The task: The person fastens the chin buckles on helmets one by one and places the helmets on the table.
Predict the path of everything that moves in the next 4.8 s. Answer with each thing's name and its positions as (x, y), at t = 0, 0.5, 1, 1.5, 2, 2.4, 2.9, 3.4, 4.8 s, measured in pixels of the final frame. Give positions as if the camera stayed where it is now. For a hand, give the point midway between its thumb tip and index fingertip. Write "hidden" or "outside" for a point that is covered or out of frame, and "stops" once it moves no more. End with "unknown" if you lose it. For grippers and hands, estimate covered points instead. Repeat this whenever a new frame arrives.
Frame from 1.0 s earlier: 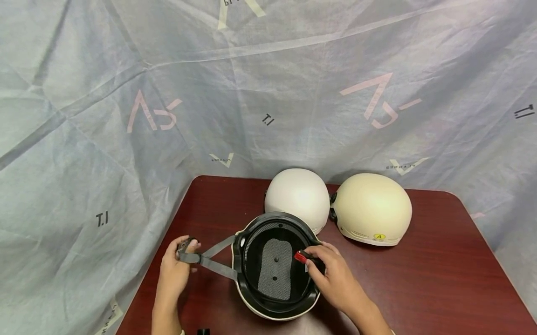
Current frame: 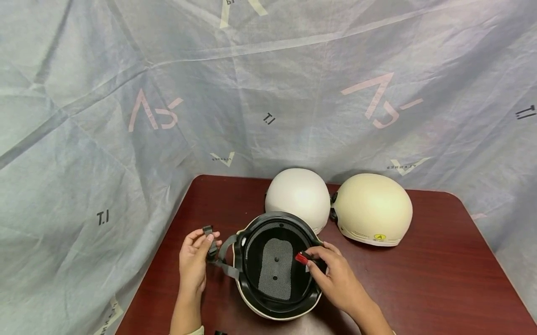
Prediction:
left hand: (212, 232) (219, 232) (218, 230) (228, 237) (247, 242) (263, 243) (274, 246) (278, 246) (283, 248)
right hand: (309, 258) (311, 258) (313, 255) (308, 256) (309, 245) (309, 245) (300, 255) (303, 245) (303, 252)

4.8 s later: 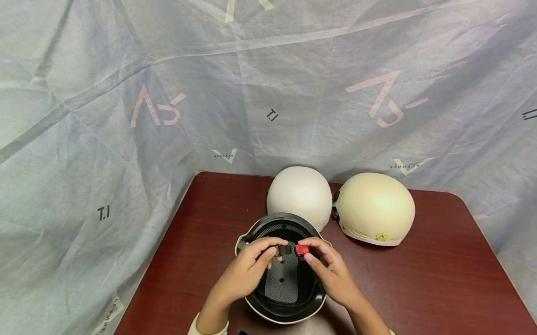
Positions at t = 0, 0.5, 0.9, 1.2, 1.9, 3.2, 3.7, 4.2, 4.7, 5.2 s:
left hand: (286, 247) (287, 247) (288, 247) (288, 249) (291, 256) (288, 254) (292, 258) (292, 255) (289, 252) (289, 253)

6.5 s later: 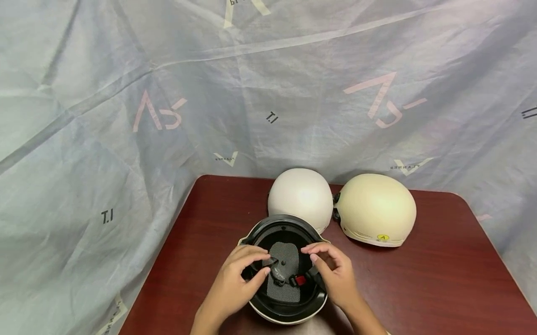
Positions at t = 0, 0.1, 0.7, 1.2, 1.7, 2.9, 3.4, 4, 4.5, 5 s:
left hand: (274, 265) (274, 269) (280, 280) (281, 279) (283, 278) (304, 313) (295, 309) (278, 300) (279, 284) (296, 287)
right hand: (314, 255) (316, 255) (320, 252) (314, 255) (307, 267) (321, 254) (323, 251) (314, 242) (313, 236) (311, 237)

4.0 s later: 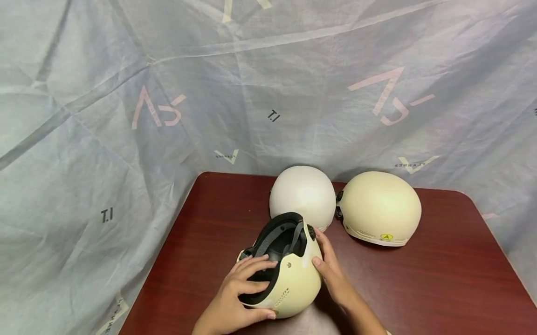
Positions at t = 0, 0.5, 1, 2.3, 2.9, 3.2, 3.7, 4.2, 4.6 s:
cream helmet with chin strap: (281, 265) (283, 266) (278, 267) (273, 264) (270, 265) (269, 269) (269, 274) (270, 277) (268, 280)
left hand: (280, 301) (281, 285) (299, 288) (266, 270) (267, 270) (246, 255) (246, 249) (257, 256) (253, 253)
right hand: (316, 241) (315, 236) (313, 236) (308, 239) (307, 241) (302, 243) (297, 241) (289, 241) (284, 243)

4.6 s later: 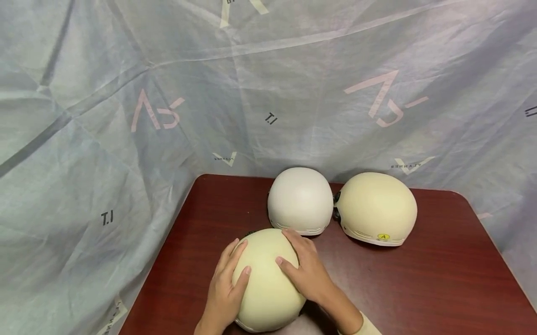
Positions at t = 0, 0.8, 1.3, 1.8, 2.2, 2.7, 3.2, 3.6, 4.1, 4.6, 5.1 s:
cream helmet with chin strap: (267, 280) (268, 283) (261, 282) (241, 272) (241, 271) (235, 254) (230, 233) (231, 220) (231, 209) (233, 201) (232, 198)
left hand: (252, 254) (253, 257) (277, 281) (256, 261) (247, 272) (240, 254) (233, 231) (234, 216) (237, 204) (238, 195) (236, 192)
right hand: (282, 244) (279, 249) (280, 255) (274, 264) (262, 272) (249, 262) (246, 243) (247, 249) (246, 240) (250, 252) (264, 270)

